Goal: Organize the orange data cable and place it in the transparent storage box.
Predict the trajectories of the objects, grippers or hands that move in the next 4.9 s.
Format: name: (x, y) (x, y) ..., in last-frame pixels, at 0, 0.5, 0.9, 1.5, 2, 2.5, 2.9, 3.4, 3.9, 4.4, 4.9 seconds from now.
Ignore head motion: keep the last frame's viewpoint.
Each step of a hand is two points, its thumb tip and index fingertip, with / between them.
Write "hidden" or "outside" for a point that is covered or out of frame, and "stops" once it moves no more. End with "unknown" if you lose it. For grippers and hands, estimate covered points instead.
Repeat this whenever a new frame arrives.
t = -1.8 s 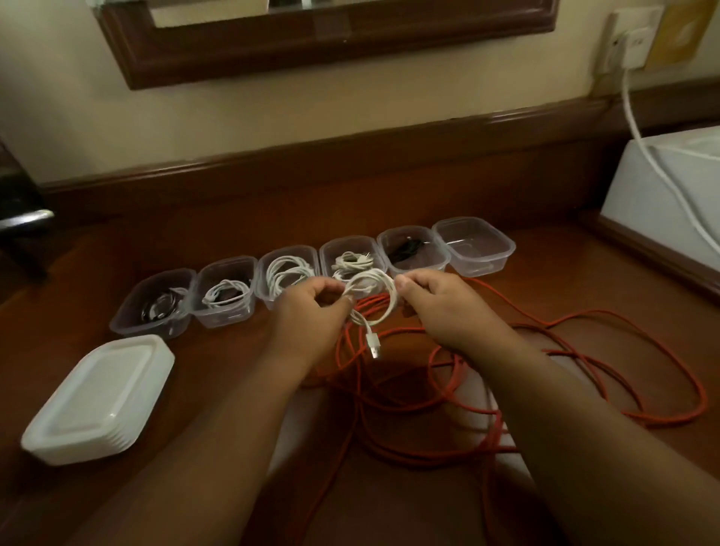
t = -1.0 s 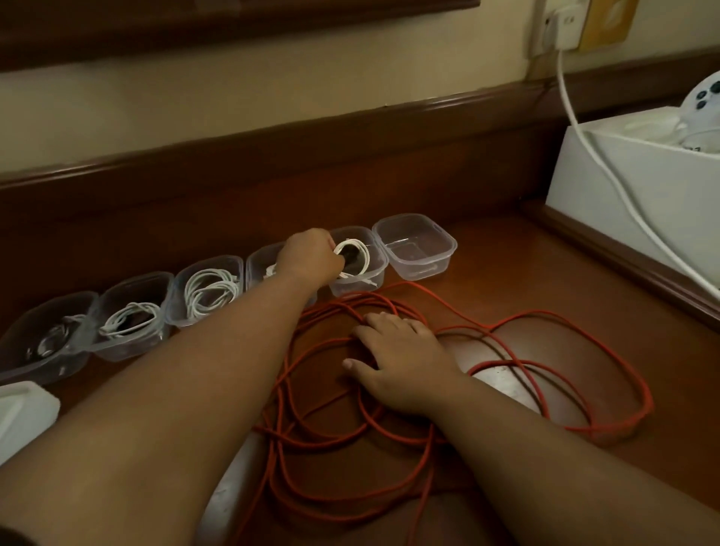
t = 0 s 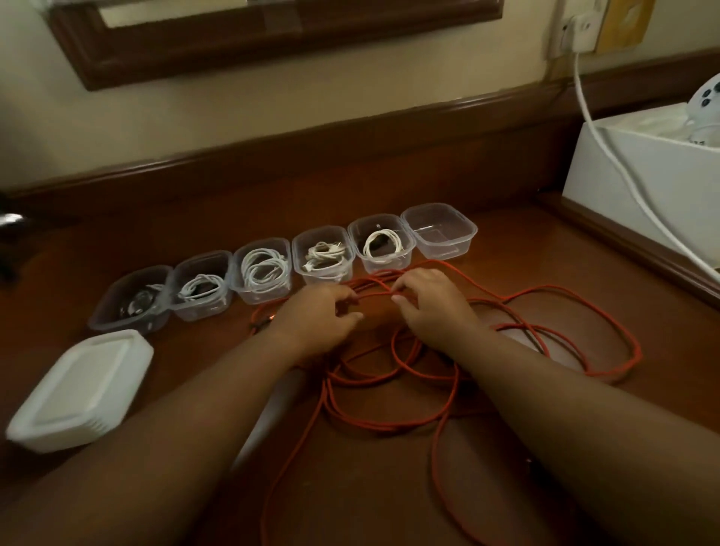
orange data cable: (380, 326) (327, 298) (261, 363) (314, 260) (314, 313) (321, 268) (453, 142) (319, 359) (407, 155) (352, 285) (266, 359)
left hand: (359, 311)/(357, 303) (265, 263)/(265, 290) (127, 188)/(185, 247) (281, 378)/(273, 401) (187, 237)/(196, 282) (156, 174)/(243, 221) (331, 353)/(331, 378) (274, 219)/(235, 194) (285, 363)/(339, 437) (166, 256)/(158, 262) (162, 261)/(196, 215)
right hand: (395, 295)/(393, 291) (341, 282)/(347, 287) (238, 367)/(254, 397) (230, 206)/(264, 299) (330, 362)/(358, 396) (301, 281)/(294, 329) (434, 87)/(381, 192) (260, 405)/(242, 313) (413, 105)/(383, 188) (352, 331)/(345, 338) (222, 401)/(245, 439)

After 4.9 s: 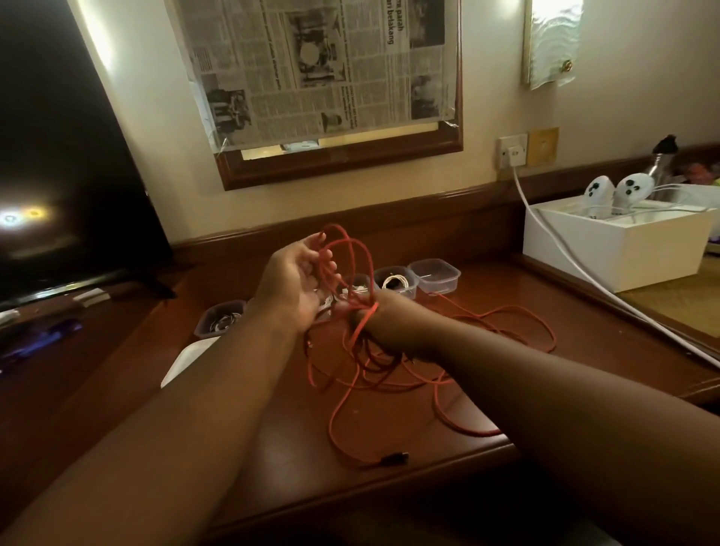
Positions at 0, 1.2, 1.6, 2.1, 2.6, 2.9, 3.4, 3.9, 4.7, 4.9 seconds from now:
orange data cable: (351, 304) (372, 324) (403, 221) (447, 196) (366, 271) (367, 251) (408, 206) (376, 383) (323, 296) (315, 289)
left hand: (315, 257)/(328, 240) (322, 238)/(335, 242) (371, 317)/(377, 291) (315, 281)/(322, 298) (325, 212)/(329, 218) (319, 196)/(321, 195) (333, 306)/(341, 325) (275, 309)/(299, 291) (292, 255)/(306, 235) (293, 241)/(308, 251)
right hand: (340, 310)/(346, 331) (349, 337)/(361, 345) (394, 212)/(387, 236) (460, 170)/(449, 196) (333, 302)/(358, 280) (356, 255)/(359, 263) (392, 203)/(394, 220) (385, 410)/(366, 399) (290, 326)/(305, 350) (309, 290)/(324, 325)

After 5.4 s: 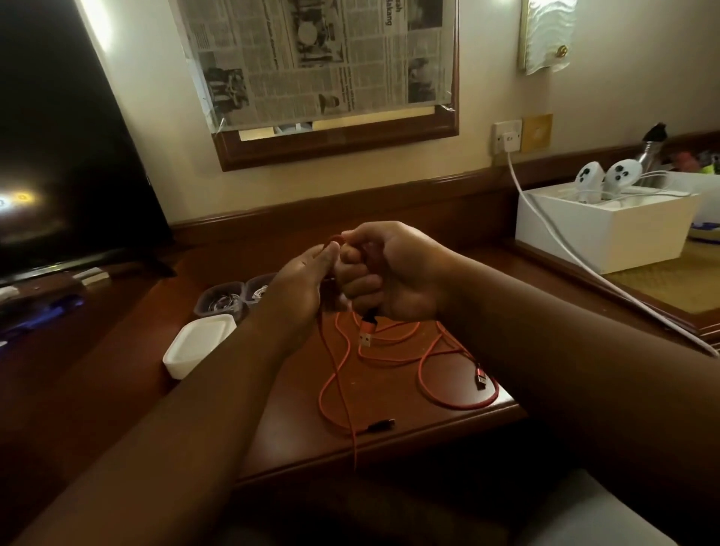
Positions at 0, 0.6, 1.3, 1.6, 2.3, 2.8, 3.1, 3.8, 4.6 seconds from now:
orange data cable: (335, 276) (354, 287) (351, 286) (397, 224) (364, 251) (376, 233) (354, 277) (366, 293) (373, 268)
left hand: (333, 243)/(351, 255) (353, 270)/(348, 293) (346, 268)/(340, 283) (377, 294)/(389, 308) (350, 285)/(353, 292) (355, 291)/(367, 301) (321, 267)/(329, 287) (344, 269)/(338, 294) (341, 254)/(351, 276)
right hand: (343, 242)/(356, 258) (345, 254)/(370, 298) (340, 238)/(363, 297) (407, 163)/(378, 215) (325, 256)/(355, 288) (328, 230)/(363, 274) (376, 204)/(365, 267) (365, 226)/(357, 303) (407, 178)/(367, 234)

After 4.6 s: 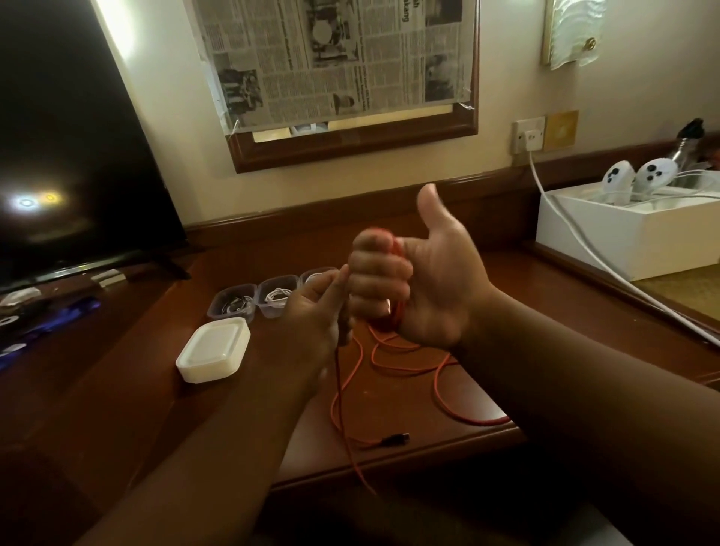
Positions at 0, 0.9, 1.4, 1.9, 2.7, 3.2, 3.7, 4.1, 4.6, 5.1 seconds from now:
orange data cable: (388, 279) (415, 222) (381, 287) (387, 267) (381, 278) (386, 272) (378, 315) (370, 303) (374, 311) (382, 312)
left hand: (355, 263)/(365, 286) (382, 291)/(383, 300) (346, 268)/(355, 269) (379, 307)/(373, 298) (365, 283)/(348, 289) (350, 282)/(370, 291) (359, 278)/(392, 301) (348, 280)/(355, 287) (363, 286)/(366, 299) (373, 296)/(377, 292)
right hand: (426, 184)/(383, 245) (392, 193)/(370, 257) (415, 190)/(381, 253) (342, 251)/(377, 316) (349, 252)/(372, 321) (380, 211)/(408, 268) (358, 284)/(393, 312) (359, 292)/(358, 303) (362, 279)/(363, 298) (377, 279)/(382, 303)

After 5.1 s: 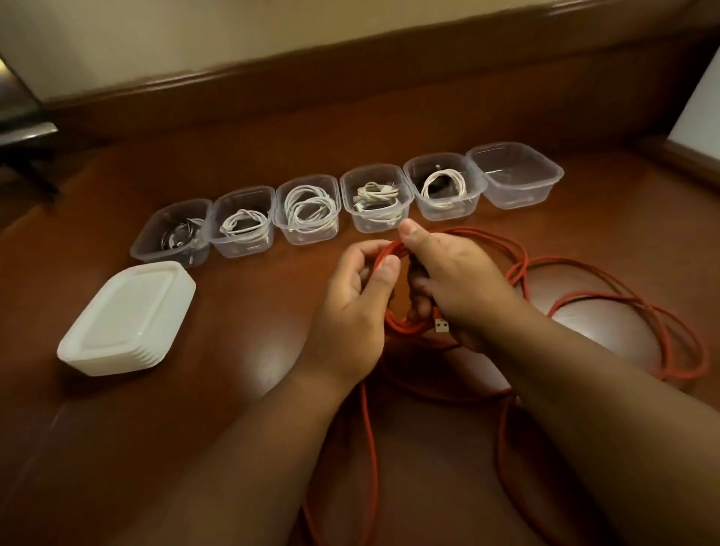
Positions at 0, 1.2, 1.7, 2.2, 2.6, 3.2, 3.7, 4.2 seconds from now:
orange data cable: (405, 287) (411, 280) (404, 279) (413, 273) (462, 237) (438, 247) (410, 256) (391, 261)
left hand: (390, 255)/(397, 244) (396, 280)/(419, 281) (409, 303)/(415, 255) (380, 290)/(388, 240) (358, 279)/(387, 251) (393, 287)/(405, 289) (407, 288)/(414, 269) (396, 269)/(405, 254)
right hand: (400, 219)/(407, 269) (414, 209)/(423, 263) (386, 233)/(404, 264) (395, 233)/(425, 250) (486, 172)/(477, 220) (485, 190)/(444, 228) (456, 199)/(419, 249) (429, 211)/(406, 261)

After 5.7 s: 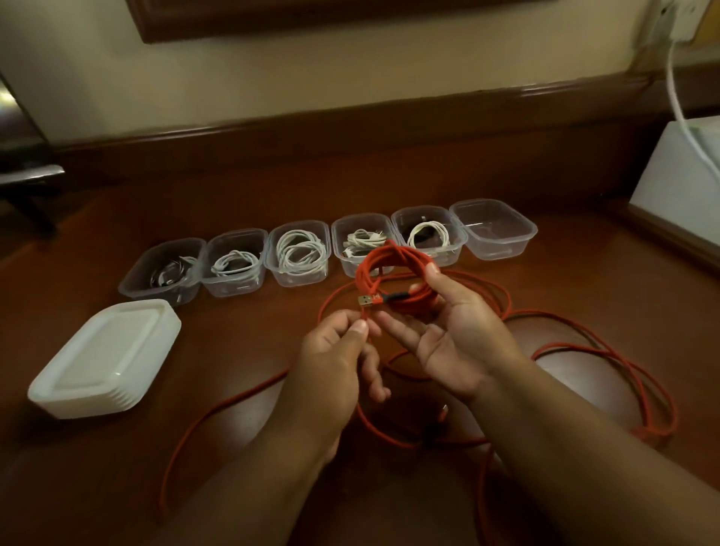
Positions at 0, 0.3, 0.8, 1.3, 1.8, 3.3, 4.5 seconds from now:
orange data cable: (395, 278) (407, 280) (399, 280) (399, 282) (391, 282) (389, 277) (381, 304)
left hand: (361, 319)/(380, 333) (380, 329)/(395, 355) (373, 328)/(389, 337) (350, 324)/(369, 316) (333, 315)/(343, 307) (351, 301)/(364, 300) (359, 318)/(354, 286)
right hand: (419, 265)/(391, 279) (430, 270)/(410, 282) (424, 279)/(393, 290) (405, 284)/(400, 286) (383, 296)/(384, 282) (390, 304)/(394, 298) (368, 315)/(357, 319)

